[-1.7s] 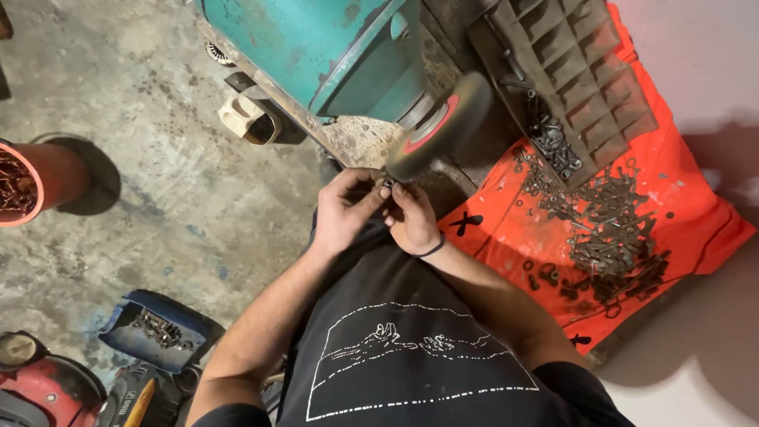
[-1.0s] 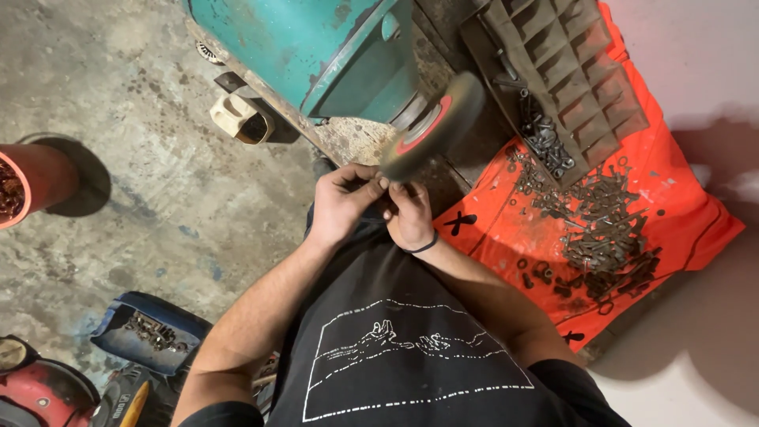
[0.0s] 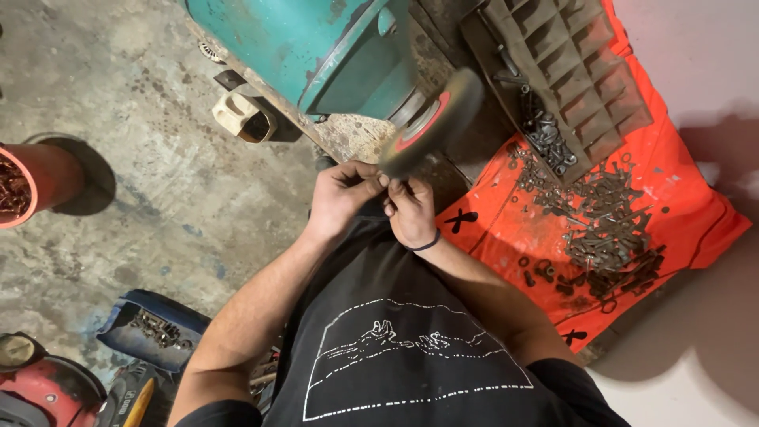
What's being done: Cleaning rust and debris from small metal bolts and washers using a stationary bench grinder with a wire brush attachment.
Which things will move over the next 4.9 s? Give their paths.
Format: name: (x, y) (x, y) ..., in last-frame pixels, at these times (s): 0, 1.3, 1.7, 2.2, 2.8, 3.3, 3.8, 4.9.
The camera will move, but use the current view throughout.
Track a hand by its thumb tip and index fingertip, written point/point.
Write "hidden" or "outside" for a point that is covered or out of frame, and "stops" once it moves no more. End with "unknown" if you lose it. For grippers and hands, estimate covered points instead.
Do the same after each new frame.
small steel hex nut: (387, 177) (379, 198) (386, 192) (386, 180) (386, 178) (390, 181) (401, 233) hidden
left hand: (381, 181)/(383, 177) (375, 203)/(373, 199) (379, 202)/(381, 193) (379, 185)/(381, 184) (379, 180)/(380, 185) (384, 189)/(383, 192) (391, 235)/(392, 228) (505, 155)/(516, 144)
right hand: (396, 181)/(389, 183) (388, 202)/(382, 186) (388, 197)/(395, 189) (393, 183)/(394, 182) (394, 182)/(399, 176) (400, 188)/(404, 183) (403, 237)/(406, 225) (541, 221)/(541, 216)

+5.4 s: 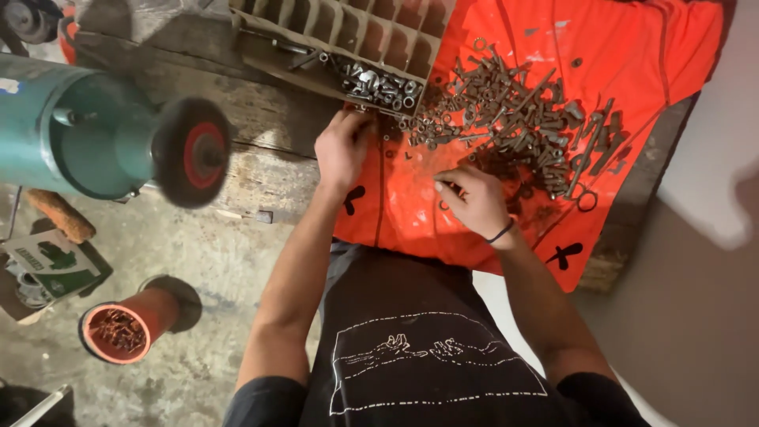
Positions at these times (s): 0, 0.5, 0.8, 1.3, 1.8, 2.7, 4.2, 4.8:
small rusty hex nut: hidden (317, 212) (297, 214) (295, 209) (288, 211) (285, 216) (289, 212) (291, 211)
left hand: (371, 126)/(369, 117) (312, 220)/(312, 214) (291, 226)/(290, 219) (286, 220)/(282, 217) (283, 222)/(279, 218) (276, 228)/(274, 225) (274, 222)/(271, 220) (275, 219)/(274, 217)
right hand: (439, 186)/(439, 179) (325, 215)/(323, 211) (309, 213)/(308, 211) (309, 206)/(310, 204) (302, 209)/(306, 206) (299, 215)/(299, 211) (308, 207)/(308, 208) (308, 206)/(309, 204)

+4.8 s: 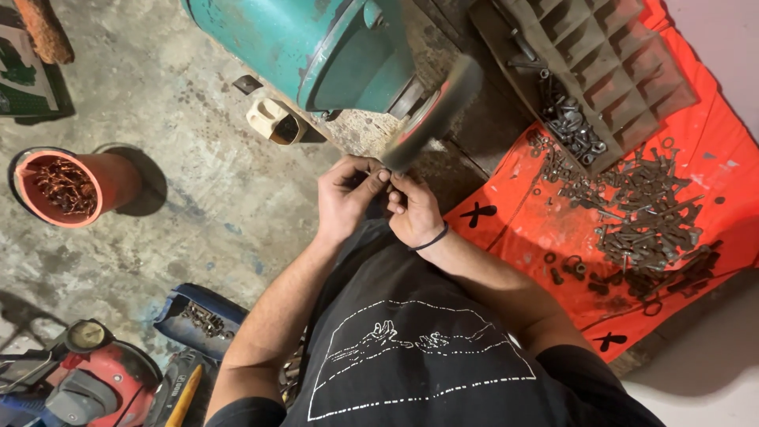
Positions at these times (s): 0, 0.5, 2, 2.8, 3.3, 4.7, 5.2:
small rusty hex nut: (389, 172) (383, 174) (393, 179) (377, 197) (387, 178) stops
left hand: (383, 174)/(379, 171) (375, 179)/(375, 176) (383, 186)/(384, 183) (369, 203)/(367, 195) (380, 185)/(378, 176) (382, 180)/(379, 174) (383, 178)/(379, 173)
right hand: (399, 174)/(398, 172) (390, 181)/(390, 176) (391, 185)/(390, 181) (382, 199)/(385, 188) (395, 179)/(393, 177) (398, 178)/(401, 176) (400, 176)/(401, 171)

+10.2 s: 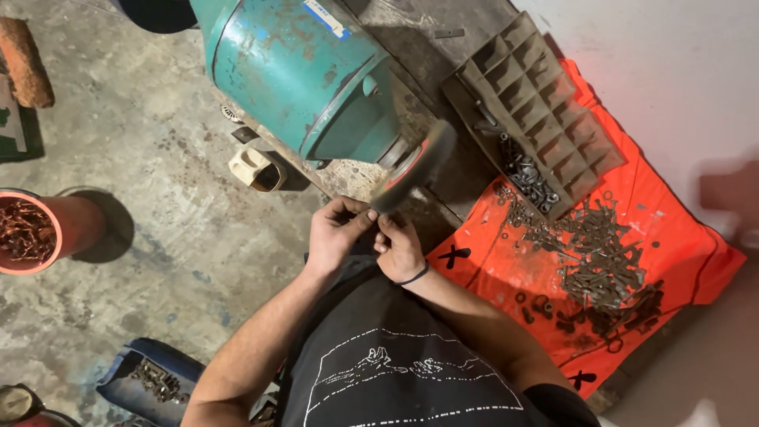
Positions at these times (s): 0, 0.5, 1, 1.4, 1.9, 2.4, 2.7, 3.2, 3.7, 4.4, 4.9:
small rusty hex nut: (378, 213) (384, 221) (389, 224) (398, 227) (395, 233) (378, 235) (379, 236) (380, 234) (380, 214) stops
left hand: (370, 215)/(367, 213) (359, 215)/(361, 218) (350, 218)/(362, 216) (357, 232)/(360, 227) (355, 231)/(352, 241) (369, 236)/(365, 231) (373, 240)/(370, 232) (372, 242)/(369, 234) (374, 219)/(372, 215) (374, 217)/(373, 212) (375, 215)/(372, 209)
right hand: (385, 218)/(384, 214) (393, 226)/(384, 224) (397, 227)/(385, 225) (402, 232)/(395, 225) (397, 240)/(395, 227) (382, 236)/(380, 224) (386, 234)/(379, 221) (382, 242)/(381, 232) (387, 220)/(389, 219) (387, 219)/(390, 216) (386, 218)/(389, 212)

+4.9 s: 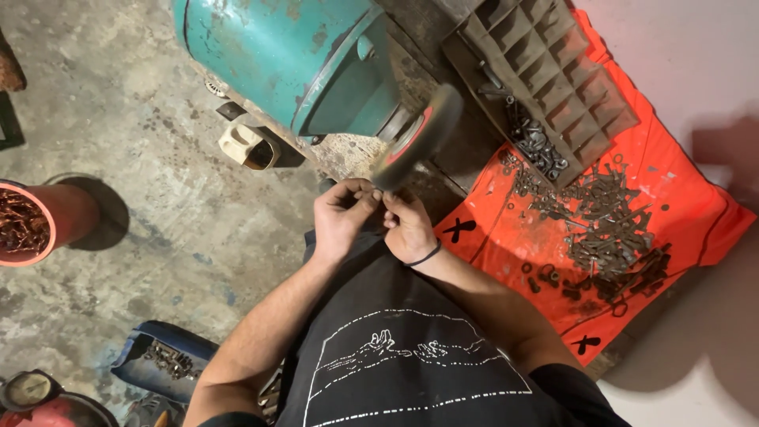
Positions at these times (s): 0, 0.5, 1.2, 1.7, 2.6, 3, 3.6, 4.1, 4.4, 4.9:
small rusty hex nut: (382, 191) (378, 191) (380, 194) (389, 220) (399, 234) hidden hidden hidden hidden hidden
left hand: (373, 195)/(371, 188) (371, 195)/(370, 190) (372, 197)/(370, 193) (379, 227)/(377, 218) (394, 237)/(393, 227) (476, 221)/(482, 216) (445, 223)/(433, 237) (423, 214)/(421, 207) (426, 214)/(422, 209) (448, 230)/(444, 224)
right hand: (386, 197)/(389, 189) (384, 195)/(388, 191) (386, 196)/(389, 193) (391, 224)/(396, 216) (408, 235)/(413, 230) (490, 262)/(483, 266) (551, 231)/(551, 225) (518, 218)/(522, 210) (518, 213)/(525, 205) (540, 240)/(542, 231)

